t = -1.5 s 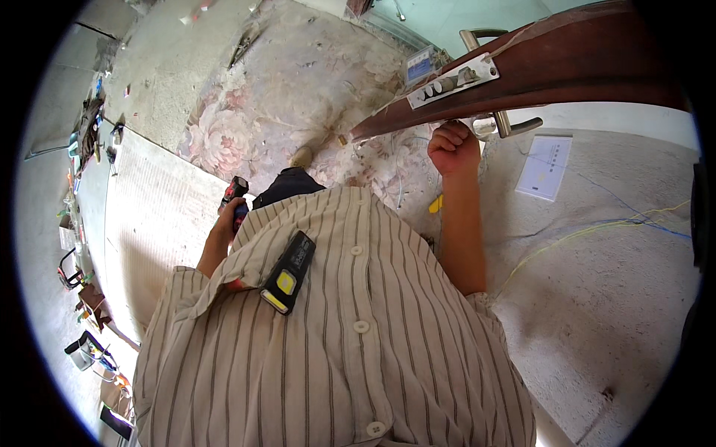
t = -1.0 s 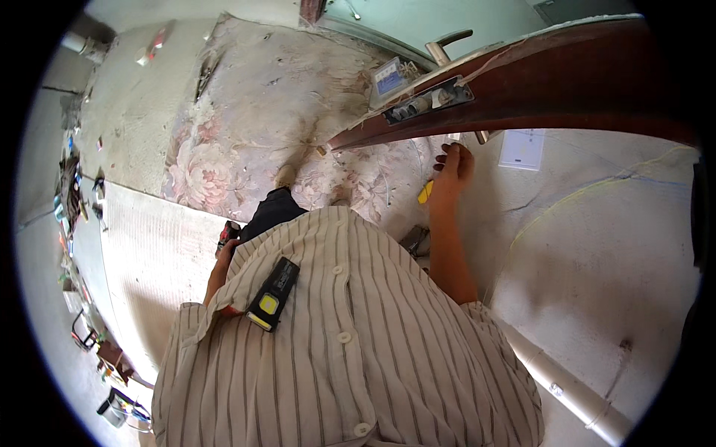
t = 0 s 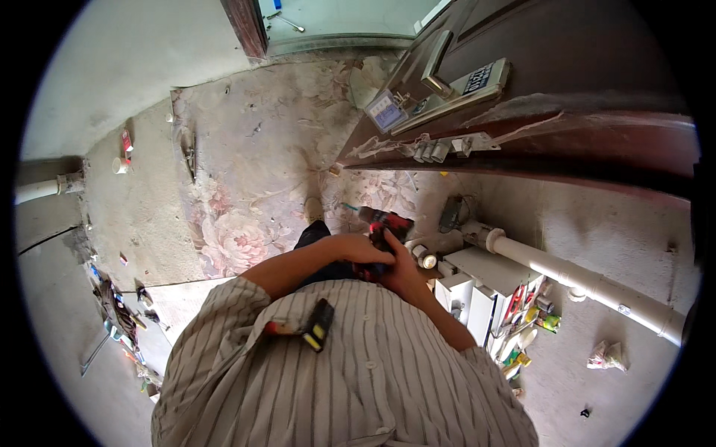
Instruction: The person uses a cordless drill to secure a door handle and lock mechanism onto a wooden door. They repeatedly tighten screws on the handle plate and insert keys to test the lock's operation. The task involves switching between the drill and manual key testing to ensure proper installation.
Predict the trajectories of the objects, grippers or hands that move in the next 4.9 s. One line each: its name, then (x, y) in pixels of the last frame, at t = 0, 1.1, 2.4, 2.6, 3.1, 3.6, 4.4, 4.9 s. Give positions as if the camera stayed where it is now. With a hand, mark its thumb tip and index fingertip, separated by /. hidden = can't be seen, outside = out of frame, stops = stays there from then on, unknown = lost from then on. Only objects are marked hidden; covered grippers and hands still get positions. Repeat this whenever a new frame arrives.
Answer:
red and black cordless drill: (380, 237) (383, 357) (338, 360) (336, 362) (342, 359) (347, 353) (352, 352) (367, 356)
dark red wooden door: (515, 106) (474, 102) (496, 126) stops
bunch of keys with blue tag: (386, 111) (371, 120) (398, 112) (392, 127) (382, 120) (397, 96) (387, 139) (381, 134)
left hand: (394, 261)/(370, 264) (407, 86)/(404, 100) (417, 105)/(415, 95) (412, 112)/(416, 99) (404, 101)/(399, 103) (415, 111)/(414, 94) (392, 109)/(400, 106) (384, 106)/(388, 108)
right hand: (388, 234)/(373, 237) (390, 350)/(385, 348) (348, 360)/(345, 357) (346, 361)/(343, 358) (352, 360)/(349, 356) (355, 353)/(351, 351) (359, 353)/(359, 352) (375, 356)/(375, 355)

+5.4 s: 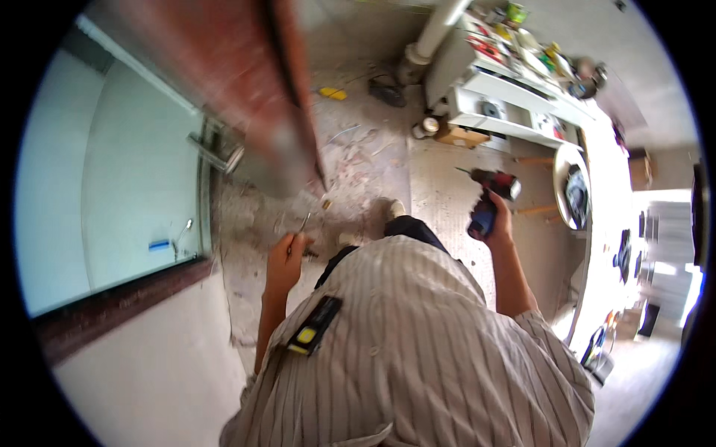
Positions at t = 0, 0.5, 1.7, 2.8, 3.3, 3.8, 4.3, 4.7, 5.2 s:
red and black cordless drill: (490, 199) (505, 101) (503, 56) (487, 31) (487, 31) (487, 31) hidden hidden hidden
dark red wooden door: (241, 84) (241, 84) (241, 84) (241, 84) (208, 180) (230, 162) (244, 139) (235, 136) (215, 102)
bunch of keys with blue tag: (300, 239) (334, 230) (391, 76) (336, 120) (325, 125) (315, 123) (307, 127) (310, 134) (313, 127)
left hand: (301, 237)/(308, 242) (334, 230)/(333, 231) (404, 81)/(402, 88) (309, 164)/(275, 205) (297, 142)/(266, 164) (298, 137)/(261, 165) (302, 138)/(265, 171) (301, 139)/(263, 172) (307, 135)/(262, 172)
right hand: (492, 193)/(486, 196) (508, 104)/(500, 104) (506, 57)/(503, 58) (301, 110)/(303, 123) (286, 111)/(288, 124) (287, 114)/(288, 123) (278, 112)/(271, 121) (288, 109)/(293, 118) (283, 110)/(289, 117)

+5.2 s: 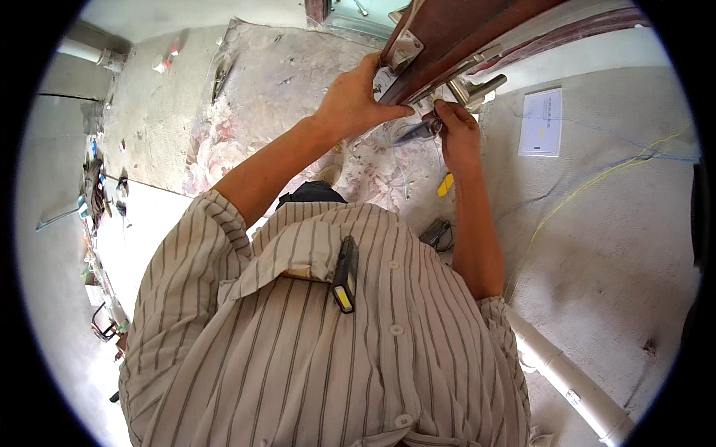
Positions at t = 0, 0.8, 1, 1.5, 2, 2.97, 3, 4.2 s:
dark red wooden door: (470, 39) (503, 32) (504, 30) (510, 36) (515, 44) (513, 47) (512, 47) (507, 45)
bunch of keys with blue tag: (416, 130) (431, 143) (426, 129) (429, 138) (451, 122) (428, 135) (435, 134) (453, 115)
left hand: (408, 112)/(383, 60) (395, 122)/(374, 77) stops

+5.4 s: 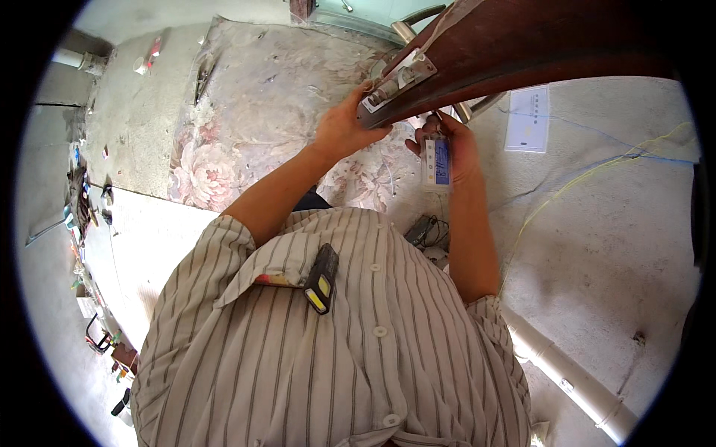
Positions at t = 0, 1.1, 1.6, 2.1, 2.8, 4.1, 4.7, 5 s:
dark red wooden door: (509, 50) (511, 50) (510, 51) (511, 49) (520, 65) (497, 70) stops
bunch of keys with blue tag: (436, 156) (440, 154) (411, 141) (438, 124) (419, 146) (288, 103) outside outside
left hand: (387, 129)/(367, 83) (388, 127)/(366, 81) (387, 128)/(366, 83) (387, 128)/(365, 83) (387, 128)/(369, 90) (318, 141)/(324, 118) (347, 53)/(351, 62) (374, 50)/(367, 63)
right hand: (442, 112)/(430, 120) (441, 107)/(422, 116) (440, 108)/(430, 118) (455, 113)/(457, 103) (446, 112)/(435, 122) (335, 126)/(331, 126) (351, 81)/(350, 81) (480, 227)/(509, 218)

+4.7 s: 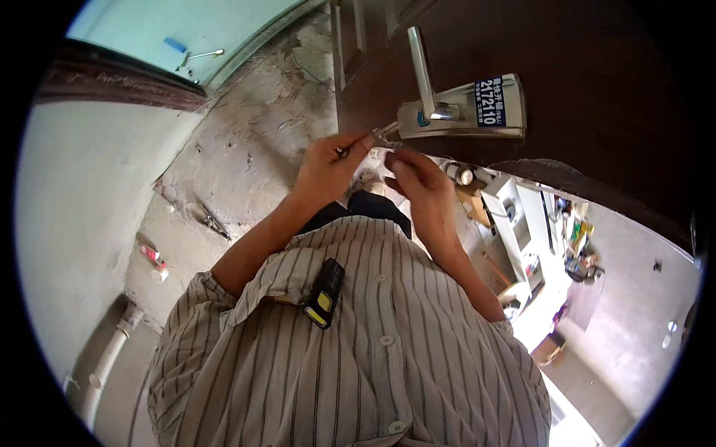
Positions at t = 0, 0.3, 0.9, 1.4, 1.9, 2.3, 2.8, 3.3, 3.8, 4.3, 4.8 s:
red and black cordless drill: hidden hidden hidden hidden hidden hidden (562, 203) (562, 203) (562, 202) (573, 225) (568, 237)
dark red wooden door: (515, 95) (515, 95) (508, 103) (511, 111) (519, 106) outside (409, 19) stops
bunch of keys with blue tag: (375, 140) (385, 125) (395, 120) (394, 112) (402, 113) (385, 128) stops
red and black screwdriver: hidden hidden hidden hidden hidden hidden hidden (570, 194) (561, 187) (565, 188) (559, 212)
left hand: (369, 145)/(373, 141) (392, 124)/(390, 132) (407, 122)/(401, 134) (403, 109)/(401, 119) (415, 116)/(409, 119) (285, 92)/(294, 97) (325, 198)/(324, 206) (532, 177)/(526, 177) (553, 176)/(549, 185) (554, 181)/(552, 187) (548, 208)/(543, 207)
right hand: (408, 167)/(401, 162) (592, 258)/(598, 227) (612, 214)/(611, 169) (606, 216)/(604, 177) (578, 201)/(581, 167) (564, 170)/(554, 124) (490, 217)/(483, 215) (528, 234)/(520, 234) (556, 192)/(543, 204) (563, 220)/(557, 221) (553, 242)/(553, 243)

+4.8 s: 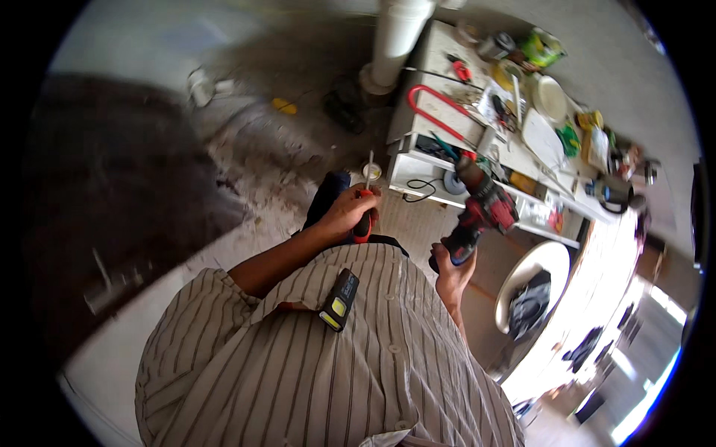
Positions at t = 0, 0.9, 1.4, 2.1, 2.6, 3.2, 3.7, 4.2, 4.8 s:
red and black cordless drill: (478, 215) (259, 360) (272, 401) (274, 405) (223, 388) (235, 382) (227, 373) (203, 371) (188, 348)
red and black screwdriver: (365, 210) (290, 390) (284, 414) (274, 403) (220, 385) (237, 377) (227, 371) (205, 370) (190, 364)
loose metal door handle plates: (221, 311) (221, 311) (221, 311) (221, 311) (221, 311) (228, 307) (218, 308) (187, 279) (156, 227)
left hand: (378, 198)/(382, 196) (273, 348)/(293, 345) (270, 394)/(279, 392) (274, 406)/(277, 404) (226, 388)/(225, 381) (231, 388)/(232, 377) (228, 376)/(229, 369) (206, 373)/(207, 366) (192, 349)/(198, 351)
right hand: (439, 244)/(453, 237) (286, 369)/(278, 346) (275, 365)/(272, 356) (240, 284)/(246, 285) (187, 299)/(192, 294) (228, 304)/(228, 297) (223, 307)/(226, 307) (194, 276)/(197, 279) (163, 223)/(163, 225)

